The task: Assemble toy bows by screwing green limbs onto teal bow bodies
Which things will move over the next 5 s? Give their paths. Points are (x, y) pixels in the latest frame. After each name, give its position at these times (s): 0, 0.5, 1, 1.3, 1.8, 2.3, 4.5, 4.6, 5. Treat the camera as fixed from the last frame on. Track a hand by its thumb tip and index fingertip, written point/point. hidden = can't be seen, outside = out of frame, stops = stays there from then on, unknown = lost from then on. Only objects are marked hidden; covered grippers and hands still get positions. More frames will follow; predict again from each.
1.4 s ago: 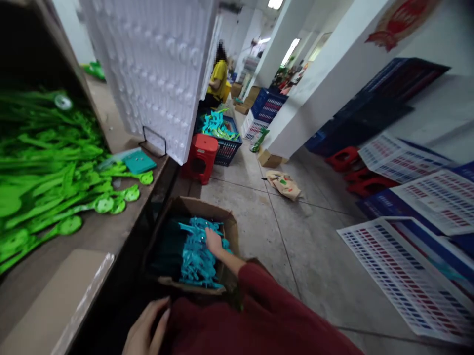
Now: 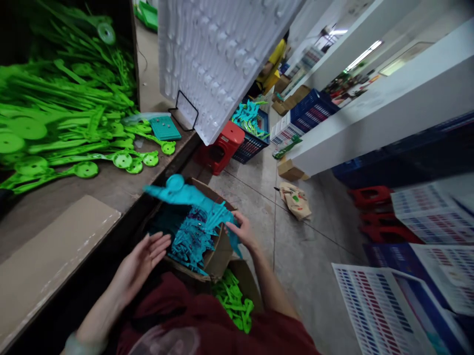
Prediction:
teal bow body: (211, 208) (253, 216) (214, 229) (75, 284) outside outside outside stops
left hand: (155, 232)/(166, 232) (180, 231)/(185, 235) unknown
right hand: (220, 221)/(219, 218) (262, 226)/(256, 222) (239, 236)/(228, 219) (106, 270)/(85, 253) outside outside unknown

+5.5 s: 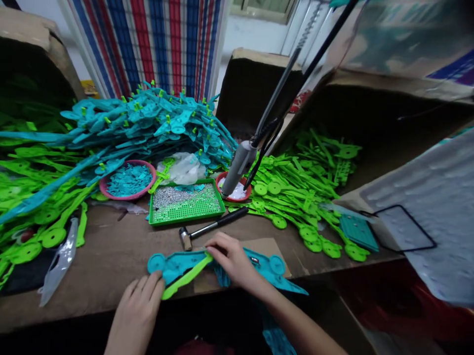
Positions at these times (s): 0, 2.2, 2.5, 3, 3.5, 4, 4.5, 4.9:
teal bow body: (221, 266) (222, 254) stops
green limb half, hollow side: (181, 281) (110, 266) (132, 270) (130, 264) (188, 262) (148, 253) (155, 268) (163, 258)
left hand: (153, 289)/(166, 279) (139, 268)/(143, 282) (159, 265)/(170, 275) (171, 267)/(171, 265) (208, 283)/(204, 290) (176, 262)/(169, 261) (170, 282)/(164, 266) (169, 275)/(166, 254)
right hand: (208, 246)/(205, 251) (195, 239)/(203, 236) (197, 235)/(202, 233) (189, 300)/(192, 293) (190, 263)/(187, 261) (183, 257)/(171, 259) (166, 278)/(166, 282) (168, 270)/(170, 275)

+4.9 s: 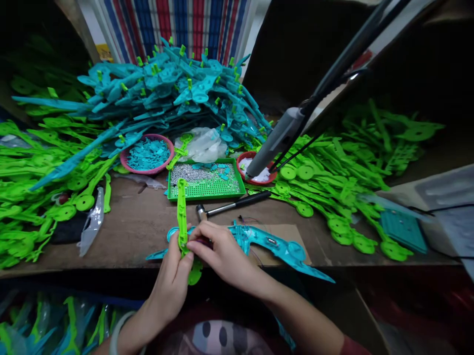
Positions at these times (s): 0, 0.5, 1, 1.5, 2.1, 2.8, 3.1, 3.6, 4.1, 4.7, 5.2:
green limb half, hollow side: (183, 232) (188, 237) (189, 238) (189, 238) (190, 238) (154, 213) (166, 228) (184, 247) (189, 231) (192, 238) (199, 248)
left hand: (188, 248)/(185, 228) (184, 242)/(192, 231) (181, 246)/(186, 235) (186, 238)/(195, 231) (190, 244)/(193, 236) (157, 247)/(163, 225) (164, 247)/(173, 228) (195, 239)/(199, 248) (189, 241)/(194, 219) (192, 246)/(197, 233) (199, 261)/(211, 252)
right hand: (188, 244)/(190, 248) (192, 243)/(199, 245) (194, 244)/(199, 249) (192, 246)/(199, 248) (196, 246)/(202, 254) (200, 245)/(200, 247) (200, 222)/(195, 226) (198, 222)/(199, 231) (199, 228)/(191, 234) (202, 240)/(193, 241) (201, 252)/(199, 244)

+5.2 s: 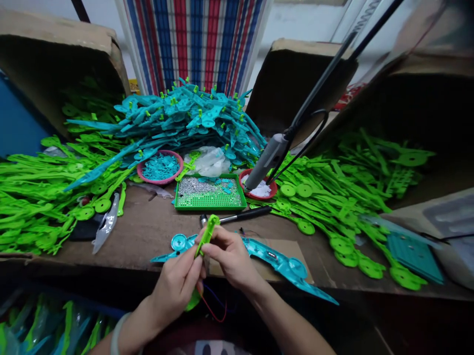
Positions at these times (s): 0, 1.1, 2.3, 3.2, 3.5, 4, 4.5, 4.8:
green limb half, hollow side: (201, 248) (155, 233) (160, 234) (162, 237) (162, 236) (161, 236) (167, 231) (166, 231)
left hand: (200, 261)/(211, 255) (166, 229)/(163, 235) (162, 247)/(168, 242) (169, 254)/(174, 247) (174, 258)/(174, 249) (184, 252)/(180, 244) (174, 250)/(183, 245) (178, 258)/(183, 250)
right hand: (202, 249)/(201, 244) (201, 242)/(199, 249) (182, 245)/(181, 250) (188, 249)/(190, 254) (184, 248)/(186, 253) (193, 254)/(189, 255) stops

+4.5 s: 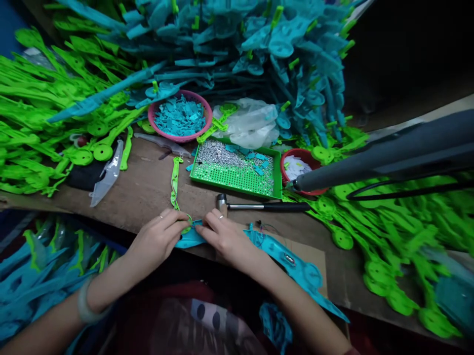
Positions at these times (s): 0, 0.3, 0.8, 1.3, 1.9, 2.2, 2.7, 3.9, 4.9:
green limb half, hollow side: (175, 200) (174, 201) (172, 201) (172, 200) (173, 199) (173, 199) (173, 199) (175, 203) (171, 188)
clear plastic blade: (107, 175) (107, 175) (107, 175) (107, 175) (107, 175) (107, 175) (107, 175) (165, 199) (164, 189)
left hand: (181, 228)/(192, 224) (185, 238)/(192, 229) (186, 238)/(199, 229) (186, 236)/(199, 227) (200, 240)/(212, 228) (200, 237)/(217, 228) (204, 237)/(204, 229) (177, 218)/(171, 218) unknown
right hand: (203, 232)/(196, 229) (205, 236)/(198, 230) (219, 233)/(207, 232) (215, 231)/(209, 228) (232, 236)/(228, 232) (234, 238)/(229, 232) (240, 239)/(226, 231) (181, 258)/(180, 224) unknown

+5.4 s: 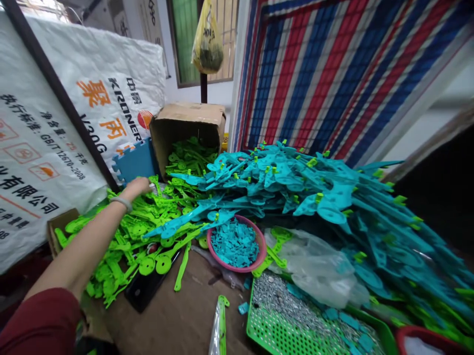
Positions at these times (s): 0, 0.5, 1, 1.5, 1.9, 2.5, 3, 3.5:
green limb half, hollow side: (222, 337) (222, 337) outside outside hidden hidden hidden hidden
clear plastic blade: (215, 335) (215, 335) (215, 335) outside outside (210, 340) outside outside
green limb half, smooth cover: hidden (173, 189) (146, 288) outside outside outside outside outside
left hand: (159, 186)/(156, 181) (180, 190)/(178, 185) (147, 338)/(140, 322) outside outside outside (229, 313)/(231, 314) (234, 319)/(230, 314)

